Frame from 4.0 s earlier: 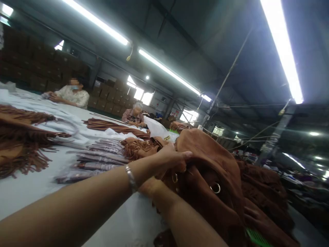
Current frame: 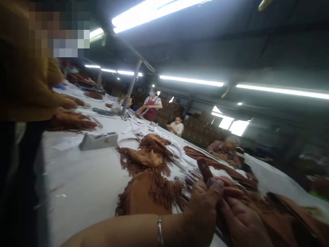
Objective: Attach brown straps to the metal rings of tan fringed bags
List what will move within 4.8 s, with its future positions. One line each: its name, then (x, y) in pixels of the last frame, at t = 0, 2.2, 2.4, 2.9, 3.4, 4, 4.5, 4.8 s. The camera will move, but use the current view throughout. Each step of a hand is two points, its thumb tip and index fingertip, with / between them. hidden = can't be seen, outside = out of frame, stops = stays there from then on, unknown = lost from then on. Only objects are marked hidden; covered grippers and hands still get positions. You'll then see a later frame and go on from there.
tan fringed bag: (147, 200) (153, 225) outside outside outside outside outside outside
brown strap in plastic wrap: (212, 184) outside outside outside outside outside outside outside
left hand: (223, 178)/(228, 184) (211, 215)/(205, 202) outside/(206, 222) outside/(203, 236) (204, 241)/(204, 242) (200, 233)/(202, 229) (202, 236)/(203, 231) (202, 235)/(205, 230)
right hand: (216, 201)/(209, 201) outside (254, 243)/outside (214, 231)/(217, 243) (211, 234)/(215, 245) outside outside outside

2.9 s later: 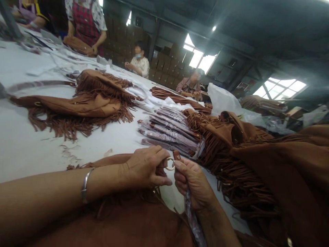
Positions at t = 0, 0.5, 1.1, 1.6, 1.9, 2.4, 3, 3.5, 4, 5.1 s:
tan fringed bag: (121, 223) (117, 225) (114, 228) (105, 229) (102, 231) (102, 232) (102, 233) (104, 228) (106, 226) (103, 223)
brown strap in plastic wrap: (192, 220) (192, 222) (174, 189) (171, 182) (168, 184) (168, 181) (167, 180) (167, 180) (205, 236) (215, 240)
left hand: (170, 183)/(164, 164) (163, 174)/(163, 174) (159, 167)/(162, 161) (161, 169)/(163, 164) (160, 169)/(165, 162) (161, 168)/(165, 162) (162, 169)/(162, 162) (161, 169)/(163, 162) (162, 170)/(165, 159) (160, 166)/(164, 159)
right hand: (174, 160)/(178, 166) (171, 165)/(175, 170) (172, 186)/(176, 202) (169, 182)/(170, 195) (167, 185)/(168, 195) (167, 182)/(166, 192) (165, 180)/(165, 190) (165, 180)/(163, 193) (165, 182)/(162, 192) (169, 184)/(171, 173)

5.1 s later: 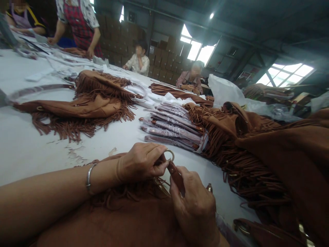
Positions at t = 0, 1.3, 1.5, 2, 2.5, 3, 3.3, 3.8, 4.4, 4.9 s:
tan fringed bag: (113, 218) (110, 220) (110, 218) (111, 219) (114, 214) (119, 216) (118, 218) (113, 217) (116, 199) (110, 196)
brown strap in plastic wrap: (224, 230) (222, 223) (221, 222) (225, 222) (220, 212) (223, 192) (226, 190) (224, 191) (172, 160) (171, 155)
left hand: (165, 161)/(169, 154) (165, 161)/(166, 157) (166, 162)/(167, 157) (167, 163)/(168, 156) (162, 160)/(161, 159) (161, 166)/(158, 166) (161, 166)/(157, 166) (158, 163)/(155, 162) (162, 163)/(157, 165) unknown
right hand: (175, 178)/(176, 167) (172, 182)/(175, 170) (172, 181)/(177, 170) (171, 176)/(176, 167) (171, 166)/(174, 158) (175, 168)/(173, 161) (173, 166)/(175, 164) (172, 164)/(174, 158) (174, 161)/(177, 169) unknown

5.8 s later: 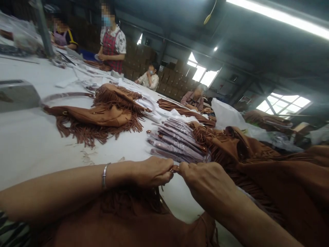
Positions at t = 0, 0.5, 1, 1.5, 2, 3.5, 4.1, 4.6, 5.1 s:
tan fringed bag: (123, 223) (121, 224) (146, 223) outside outside outside outside outside outside
brown strap in plastic wrap: (177, 169) (216, 223) (209, 201) (235, 233) (206, 214) (193, 178) (213, 203) (219, 203) (227, 232)
left hand: (173, 175)/(169, 176) (180, 185)/(169, 180) (179, 156)/(172, 165) (208, 169)/(200, 167) (243, 236)/outside (213, 222)/(211, 217) (212, 208)/(206, 202) outside/(221, 244) outside/(220, 227)
right hand: (190, 173)/(187, 179) (176, 174)/(184, 187) (210, 162)/(201, 168) (214, 196)/(212, 201) (201, 179)/(194, 180) (187, 179)/(183, 178) (239, 186)/(224, 188) (237, 183)/(228, 187) (229, 196)/(223, 201)

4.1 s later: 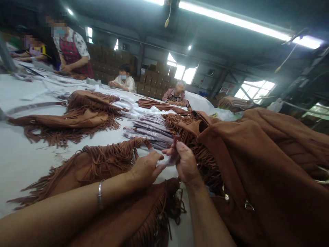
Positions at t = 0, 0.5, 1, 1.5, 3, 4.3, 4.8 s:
tan fringed bag: (111, 196) (123, 207) (102, 203) (98, 173) (78, 192) (82, 194) (86, 189)
brown strap in plastic wrap: (164, 161) (174, 163) (168, 173) (161, 175) (147, 161) (154, 186) (155, 187)
left hand: (165, 165)/(164, 164) (183, 199)/(177, 191) (160, 180)/(162, 170) (153, 176)/(156, 157) (138, 185)/(146, 177) (150, 165)/(156, 178) (148, 165)/(153, 177)
right hand: (177, 142)/(171, 148) (185, 145)/(181, 150) (167, 149)/(169, 156) (155, 161)/(160, 166) (147, 166)/(151, 173) (152, 170)/(155, 176) (165, 169)/(157, 172)

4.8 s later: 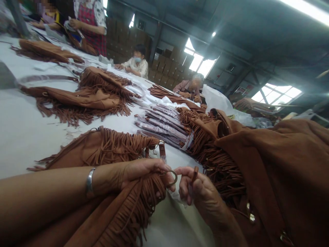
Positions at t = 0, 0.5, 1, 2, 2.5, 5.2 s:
tan fringed bag: (103, 189) (108, 188) (104, 198) (102, 203) (102, 203) (48, 32)
brown strap in plastic wrap: (176, 194) (179, 194) (174, 169) (178, 172) (183, 173) hidden
left hand: (168, 166)/(173, 182) (167, 170)/(170, 185) (169, 181)/(170, 192) (171, 184)/(164, 185) (171, 183)/(166, 182) (180, 184)/(185, 171)
right hand: (191, 178)/(175, 175) (184, 175)/(176, 177) (183, 179)/(175, 172) (179, 188)/(172, 188) (179, 188)/(173, 185) outside

